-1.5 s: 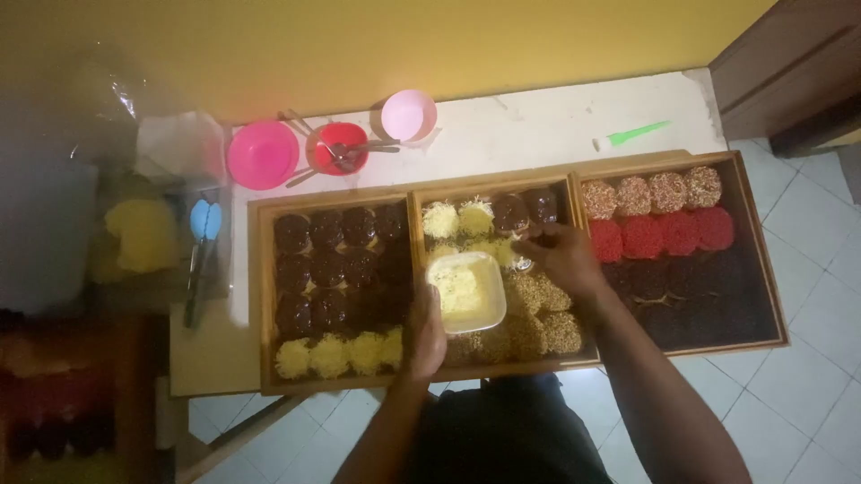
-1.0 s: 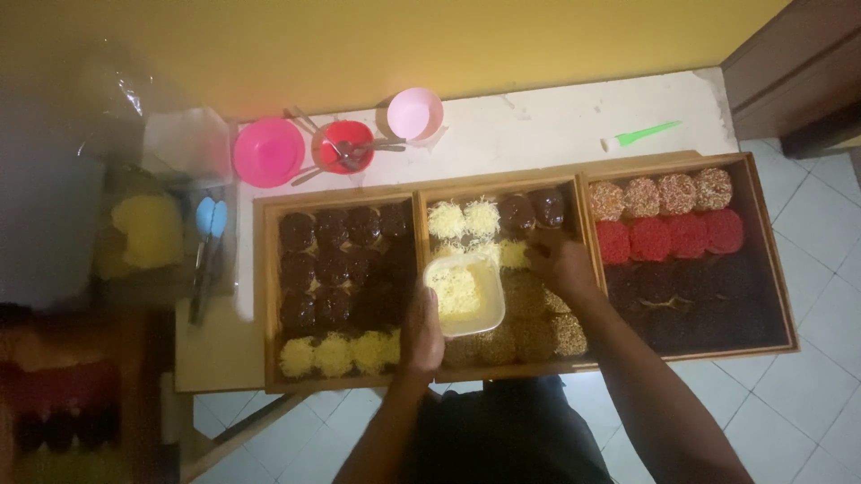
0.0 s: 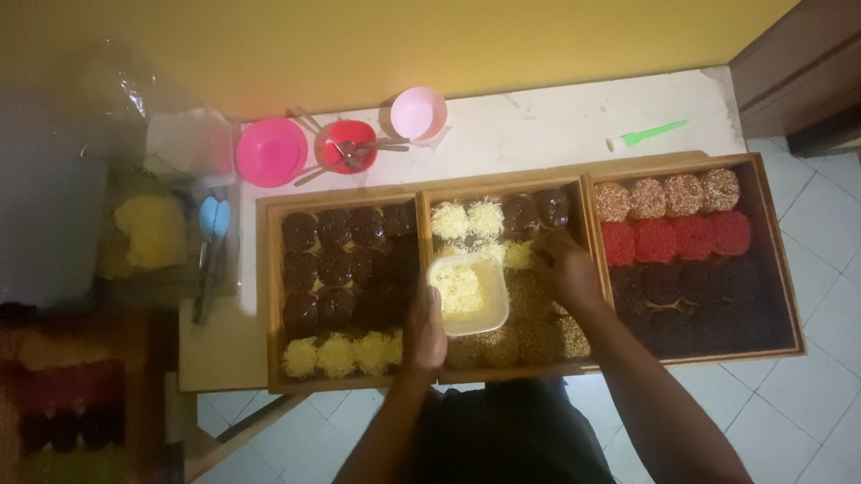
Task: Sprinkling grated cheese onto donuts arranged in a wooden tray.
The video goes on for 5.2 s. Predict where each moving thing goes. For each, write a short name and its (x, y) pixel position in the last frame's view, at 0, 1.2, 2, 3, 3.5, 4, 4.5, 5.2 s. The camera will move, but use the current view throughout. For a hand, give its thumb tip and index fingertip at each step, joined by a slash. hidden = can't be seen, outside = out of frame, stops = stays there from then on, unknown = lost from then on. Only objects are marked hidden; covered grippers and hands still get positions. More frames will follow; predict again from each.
left hand: (431, 280)/(442, 286) (442, 290)/(443, 287) (444, 288)/(436, 287) (439, 280)/(435, 282) (436, 280)/(430, 274) (445, 289)/(439, 282) (441, 285)/(435, 284) (457, 292)/(451, 276)
right hand: (533, 260)/(533, 248) (521, 257)/(520, 247) (526, 263)/(533, 253) (536, 257)/(536, 246) (539, 259)/(539, 250) (534, 264)/(541, 259) (542, 258)/(542, 247) (500, 283)/(500, 268)

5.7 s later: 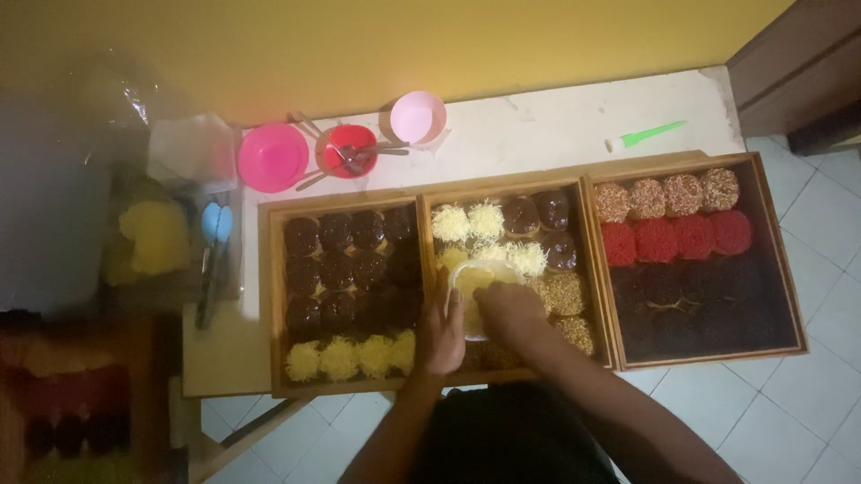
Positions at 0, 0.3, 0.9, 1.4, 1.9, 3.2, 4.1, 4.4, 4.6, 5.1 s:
white plastic tub of grated cheese: (484, 300) (483, 292) (489, 283) (487, 285) (465, 292) (462, 290) (464, 292) (467, 293) stops
left hand: (454, 290)/(444, 267) (456, 285)/(445, 265) (456, 288)/(451, 266) (455, 295)/(456, 274) (443, 267)/(446, 273) (437, 261)/(438, 257) (434, 290)/(439, 285) (443, 304)/(439, 295) (439, 284)/(435, 284) (446, 300)/(448, 299)
right hand: (492, 318)/(491, 310) (487, 305)/(483, 299) (506, 281)/(508, 277) (510, 267)/(508, 256) (526, 258)/(524, 246) (524, 244)/(521, 244) (521, 247)/(520, 246) (526, 249)/(523, 241) (531, 251)/(530, 244) (536, 260)/(531, 241)

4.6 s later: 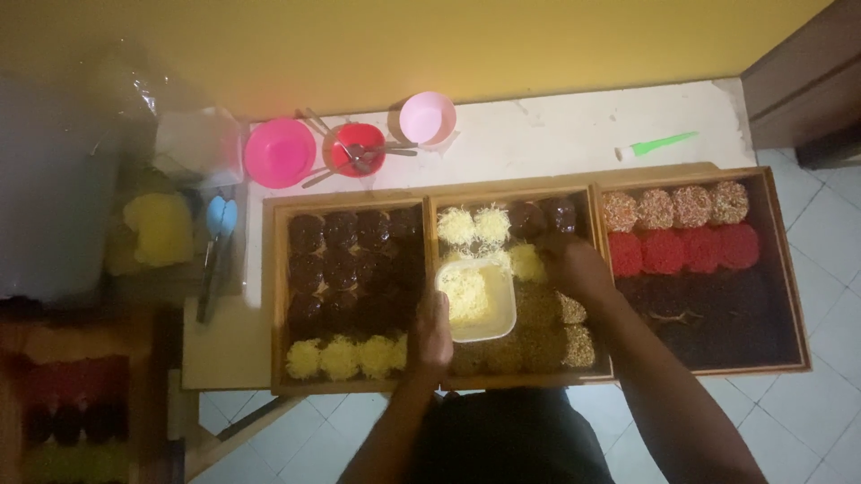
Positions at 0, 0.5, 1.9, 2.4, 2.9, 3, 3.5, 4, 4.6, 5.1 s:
white plastic tub of grated cheese: (475, 300) (478, 302) (474, 304) (475, 304) (493, 294) (503, 292) (544, 277) (544, 314) (528, 347) (540, 314)
left hand: (445, 288)/(441, 287) (452, 305)/(453, 303) (443, 305)/(447, 306) (442, 293)/(438, 289) (462, 289)/(452, 262) (469, 291)/(460, 265) (520, 269)/(506, 237) (520, 314)/(497, 278) (507, 341)/(484, 310) (516, 308)/(497, 285)
right hand: (537, 257)/(536, 250) (542, 267)/(537, 247) (523, 276)/(528, 256) (527, 265)/(526, 258) (519, 283)/(527, 262) (531, 262)/(534, 251) (559, 277)/(547, 269) (517, 322)/(533, 305) (512, 341)/(518, 332) (538, 307)/(533, 290)

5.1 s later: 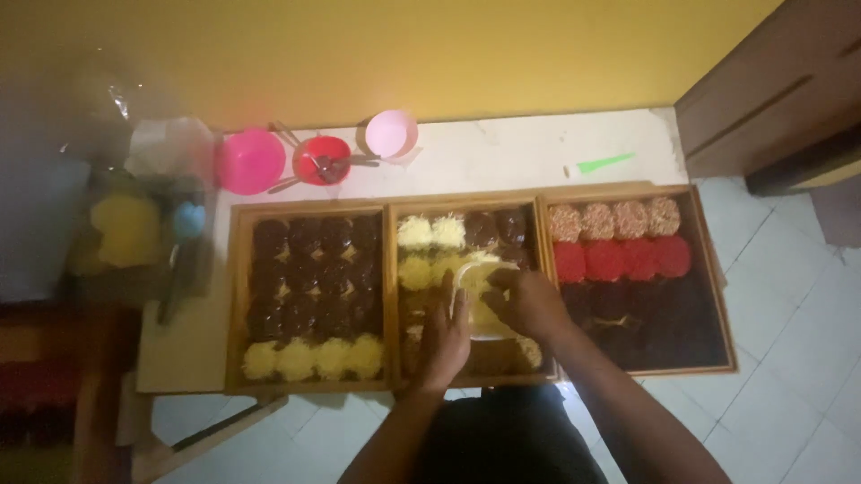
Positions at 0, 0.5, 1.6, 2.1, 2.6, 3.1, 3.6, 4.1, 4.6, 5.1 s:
white plastic tub of grated cheese: (486, 300) (503, 278) (470, 276) (470, 277) (474, 277) (474, 277) (475, 277) (477, 278) (480, 276) (490, 275)
left hand: (461, 292)/(449, 276) (479, 263)/(467, 250) (448, 281)/(440, 263) (445, 277)/(433, 263) (448, 275)/(436, 259) (450, 282)/(436, 262) (448, 276)/(433, 259) (451, 271)/(439, 258) (455, 271)/(441, 256) (463, 269)/(447, 251)
right hand: (488, 297)/(485, 283) (513, 266)/(513, 252) (516, 272)/(525, 258) (526, 277)/(538, 270) (526, 279)/(527, 267) (540, 283)/(544, 278) (523, 277)/(528, 276) (525, 279)/(532, 272) (532, 284)/(540, 277) (520, 258)/(512, 245)

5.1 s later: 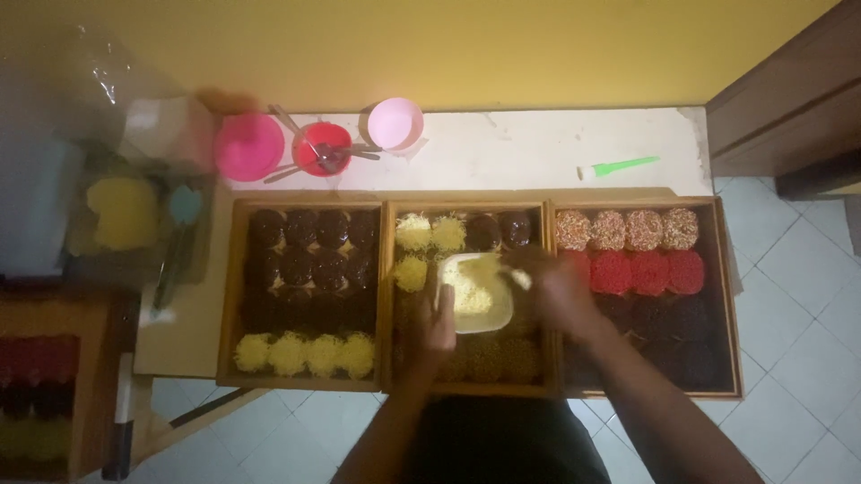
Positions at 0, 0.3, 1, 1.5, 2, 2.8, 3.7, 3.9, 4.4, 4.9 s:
white plastic tub of grated cheese: (475, 292) (486, 295) (484, 291) (465, 284) (458, 288) (459, 287) (459, 289) (460, 288) (472, 289) (477, 293)
left hand: (446, 284)/(435, 260) (464, 290)/(448, 262) (456, 280)/(444, 263) (435, 275)/(427, 259) (427, 287)/(416, 268) (432, 291)/(432, 274) (433, 283)/(423, 265) (432, 290)/(424, 270) (442, 293)/(431, 260) (454, 291)/(441, 261)
right hand: (510, 275)/(503, 259) (474, 316)/(490, 305) (488, 293)/(487, 291) (521, 263)/(521, 255) (518, 280)/(519, 269) (518, 270)/(518, 266) (519, 284)/(532, 275) (524, 284)/(532, 272) (493, 283)/(488, 267) (459, 302)/(463, 300)

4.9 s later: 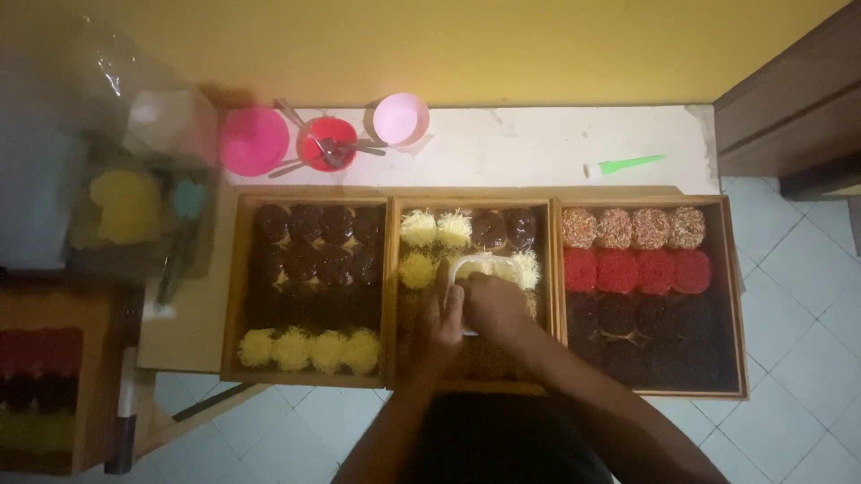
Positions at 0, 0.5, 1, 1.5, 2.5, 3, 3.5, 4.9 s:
white plastic tub of grated cheese: (483, 292) (485, 287) (495, 283) (494, 287) (486, 285) (467, 283) stops
left hand: (460, 290)/(447, 259) (459, 274)/(448, 255) (468, 272)/(459, 255) (466, 273)/(457, 254) (468, 272)/(463, 247) (435, 271)/(428, 256) (444, 272)/(438, 254) (443, 274)/(436, 253)
right hand: (464, 300)/(468, 298) (481, 287)/(478, 278) (495, 287)/(495, 274) (493, 286)/(494, 275) (526, 266)/(528, 252) (542, 284)/(539, 276) (539, 279)/(536, 271) (539, 259)/(536, 245)

